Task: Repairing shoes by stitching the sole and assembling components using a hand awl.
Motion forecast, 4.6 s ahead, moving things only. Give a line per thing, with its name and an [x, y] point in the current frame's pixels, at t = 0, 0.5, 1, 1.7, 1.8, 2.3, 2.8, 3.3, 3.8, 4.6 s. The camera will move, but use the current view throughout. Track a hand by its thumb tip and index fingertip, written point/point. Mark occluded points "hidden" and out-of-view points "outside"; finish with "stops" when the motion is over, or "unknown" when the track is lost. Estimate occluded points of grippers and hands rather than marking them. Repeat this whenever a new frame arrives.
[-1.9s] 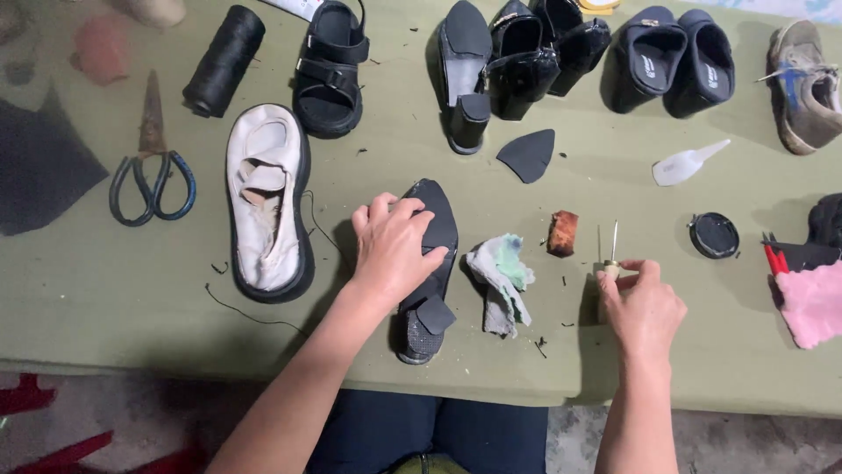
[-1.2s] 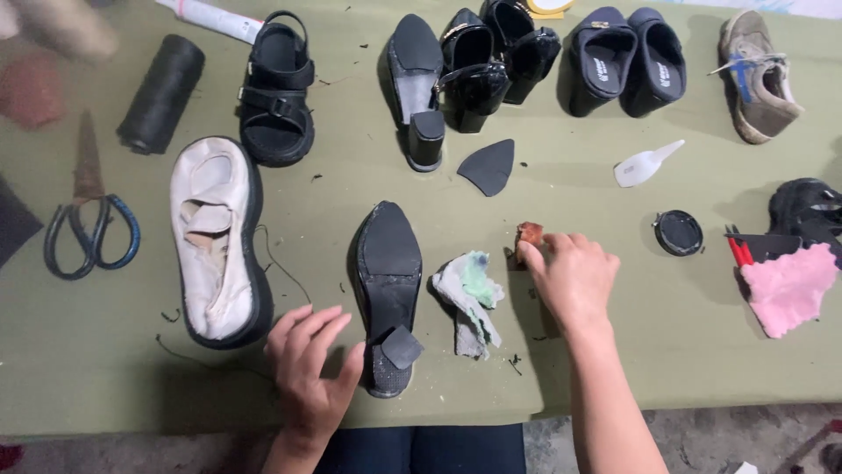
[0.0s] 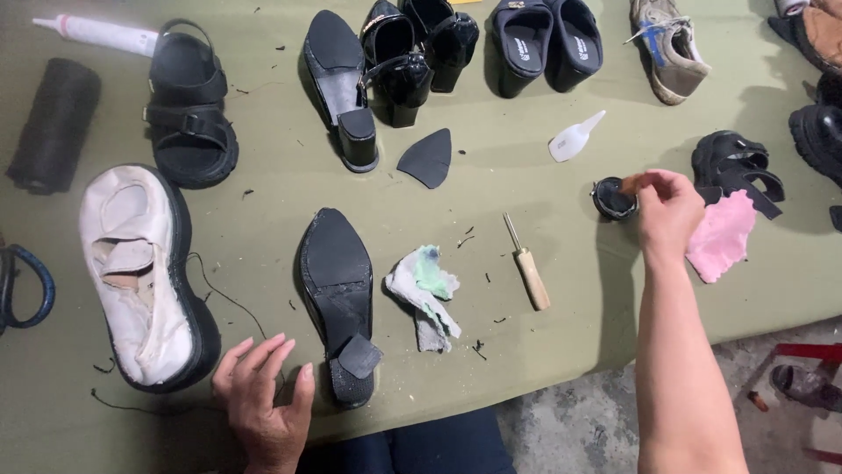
small orange-brown pad: [633, 186] [614, 191] [462, 238] [423, 294] [427, 295] [423, 300] [426, 301] [410, 312] [405, 316] [318, 235]
small black rubber heel piece: [359, 357] [359, 357] [359, 357] [365, 357] [366, 358] [333, 392] [351, 379] [354, 377] [355, 378] [348, 379]
left hand: [304, 363]/[290, 346] [302, 366]/[290, 345] [347, 401]/[308, 380] [371, 377]/[341, 332] [370, 377]/[341, 335] [344, 406]/[305, 374] [370, 391]/[323, 365] [356, 410]/[337, 368] [356, 404]/[344, 370] [364, 437]/[354, 415]
right hand: [645, 187]/[641, 175] [630, 197]/[612, 187] [462, 238]/[455, 234] [420, 305]/[418, 294] [423, 307]/[424, 294] [423, 308]/[420, 300] [426, 311]/[425, 301] [411, 322]/[408, 311] [403, 325]/[400, 317] [307, 234]/[292, 215]

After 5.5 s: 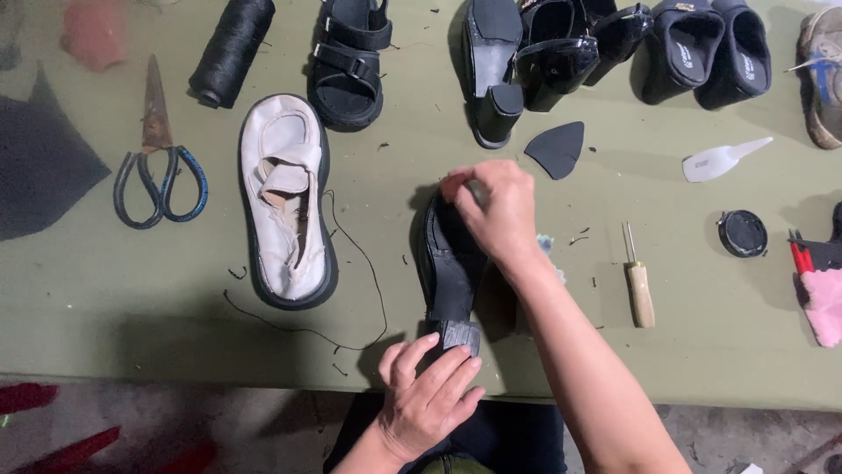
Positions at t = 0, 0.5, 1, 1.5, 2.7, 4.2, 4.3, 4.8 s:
small orange-brown pad: [451, 188] [460, 227] [490, 251] [508, 322] [450, 280] [479, 224] [478, 227] [480, 284]
black pointed block-heel shoe: [451, 263] [452, 266] [461, 272] [462, 275] [452, 274] [454, 273] [454, 273] [457, 288]
small black rubber heel piece: [459, 337] [463, 340] [466, 344] [466, 348] [458, 343] [460, 343] [461, 343] [463, 356]
left hand: [483, 386]/[475, 362] [488, 394]/[480, 366] [490, 401]/[478, 374] [472, 383]/[453, 358] [476, 381]/[471, 361] [471, 375]/[469, 363] [473, 378]/[469, 361] [473, 388]/[462, 370]
right hand: [465, 189]/[446, 192] [476, 229]/[455, 225] [512, 253]/[507, 245] [536, 330]/[530, 317] [456, 270]/[448, 282] [489, 223]/[492, 221] [483, 228]/[493, 223] [488, 285]/[489, 286]

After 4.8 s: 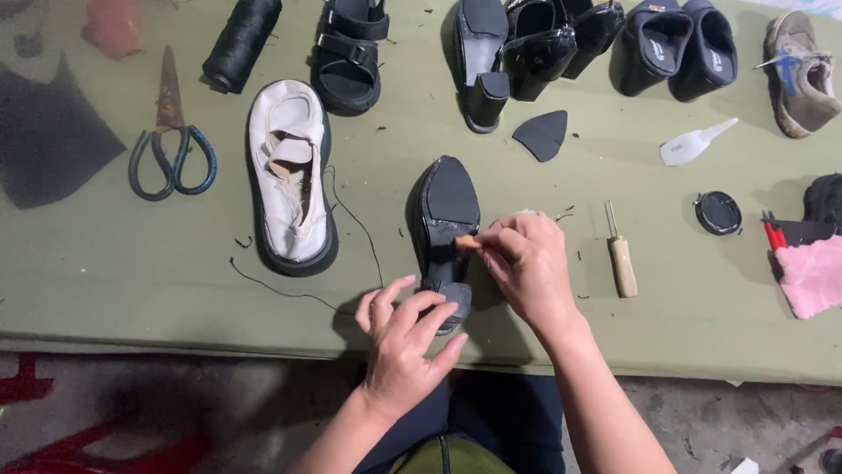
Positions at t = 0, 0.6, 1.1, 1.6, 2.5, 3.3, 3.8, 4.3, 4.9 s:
small orange-brown pad: [470, 242] [469, 241] [575, 233] stops
black pointed block-heel shoe: [447, 237] [449, 239] [452, 237] [449, 232] [446, 229] [446, 225] [451, 211] [434, 85] [425, 41]
small black rubber heel piece: [454, 299] [454, 301] [457, 299] [454, 298] [505, 190] [450, 284] [446, 277] [437, 140] [431, 81]
left hand: [463, 327]/[453, 311] [458, 337]/[449, 319] [446, 328]/[435, 304] [453, 327]/[427, 285] [457, 319]/[428, 281] [465, 313]/[430, 278] [454, 300]/[432, 263] [448, 162]/[424, 148] [443, 108]/[416, 89]
right hand: [476, 240]/[477, 240] [479, 241]/[474, 238] [587, 227]/[608, 209] [455, 322]/[462, 279] [502, 202]/[517, 185] [461, 308]/[462, 273] [536, 293]/[535, 264] [565, 294]/[564, 267] [554, 294]/[552, 268]

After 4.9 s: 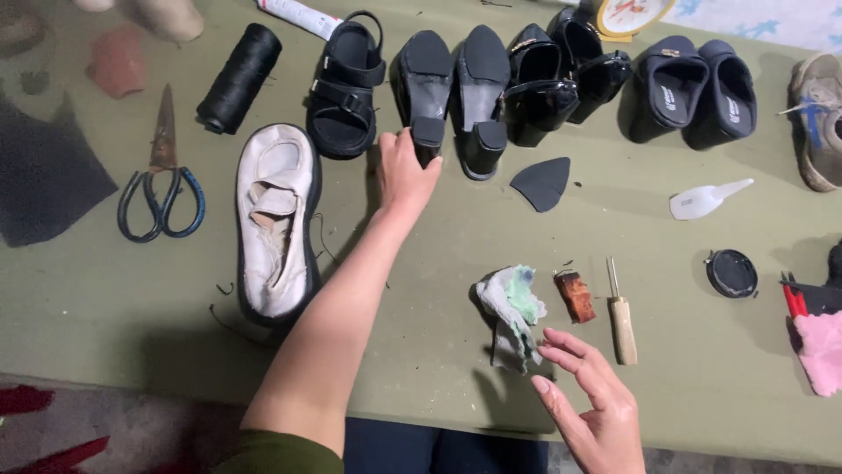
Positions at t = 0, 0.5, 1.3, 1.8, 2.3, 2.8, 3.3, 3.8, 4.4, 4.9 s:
white loafer with black sole: [276, 221] [276, 221] [263, 239] [366, 298] [374, 299] [373, 309] stops
glossy black strapped heel shoe: [539, 87] [539, 87] [539, 87] [539, 87] [539, 87] [539, 87] [539, 87] [542, 86] [540, 96] [535, 105]
left hand: [439, 158]/[413, 138] [440, 223]/[412, 167] [237, 292]/[253, 282] [407, 388]/[418, 389] [431, 383]/[435, 398] [452, 374]/[455, 351] [422, 356]/[435, 342] [417, 346]/[439, 335] [418, 338]/[440, 331] [413, 348]/[438, 338]
right hand: [538, 382]/[538, 352] [518, 394]/[518, 368] [437, 424]/[430, 390] [441, 392]/[477, 320] [440, 380]/[484, 316] [445, 357]/[464, 307] [495, 328]/[492, 305] [535, 120]/[585, 107] [530, 120]/[573, 107] [528, 137]/[578, 113]

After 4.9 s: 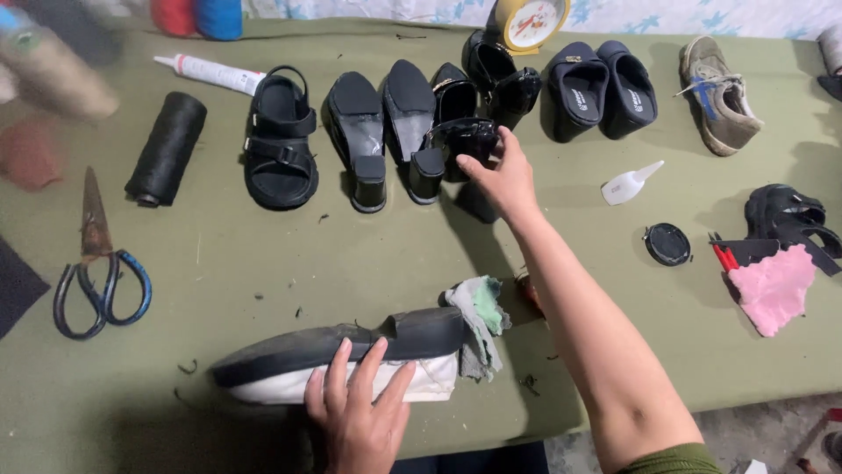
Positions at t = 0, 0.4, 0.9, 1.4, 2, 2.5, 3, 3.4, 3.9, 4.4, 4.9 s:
white loafer with black sole: [342, 358] [337, 379] [346, 377] [325, 395] [320, 389] [326, 389] [322, 393] [329, 341] [319, 314] [399, 346] [375, 406]
strand of black thread: [196, 415] [196, 415] [196, 415] [196, 415] [196, 415] [196, 415] [196, 415] [196, 415] [196, 415] [240, 375] [287, 333]
left hand: [390, 384]/[412, 369] [362, 400]/[380, 398] [375, 384]/[391, 382] [351, 417]/[362, 419] [345, 420]/[355, 424] [356, 421]/[363, 424] [348, 417]/[361, 419] [353, 346]/[360, 348] [266, 397]/[242, 367] [370, 395]/[383, 371] [233, 351]/[260, 336]
right hand: [461, 158]/[501, 128] [461, 328]/[458, 284] [520, 364]/[528, 338] [400, 371]/[387, 361] [356, 359]/[352, 367] [344, 353]/[348, 330] [344, 336]/[324, 308] [389, 404]/[374, 345] [411, 321]/[396, 312] [519, 373]/[524, 341] [437, 384]/[423, 385]

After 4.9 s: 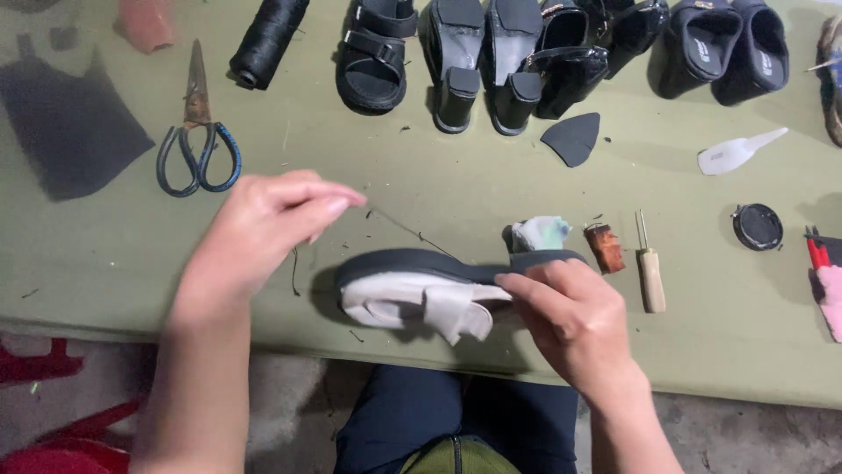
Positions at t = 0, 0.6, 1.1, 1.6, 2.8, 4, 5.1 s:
wooden-handled awl: [649, 265] [649, 265] [649, 265] [649, 265] [655, 259] [499, 270] [469, 256]
white loafer with black sole: [454, 290] [453, 268] [472, 261] [478, 255] [468, 265] [450, 235] [446, 237]
strand of black thread: [375, 213] [302, 247] stops
left hand: [342, 203]/[364, 198] [434, 315]/[434, 283] [466, 279]/[469, 284] [473, 273]/[477, 259] [465, 297]/[465, 291] [468, 253]/[439, 213] [430, 250]/[432, 202]
right hand: [518, 282]/[506, 279] [517, 274]/[502, 274] [537, 277]/[524, 268] [542, 255]/[536, 246] [650, 279]/[670, 262] [511, 294]/[504, 262] [488, 286]/[480, 251]

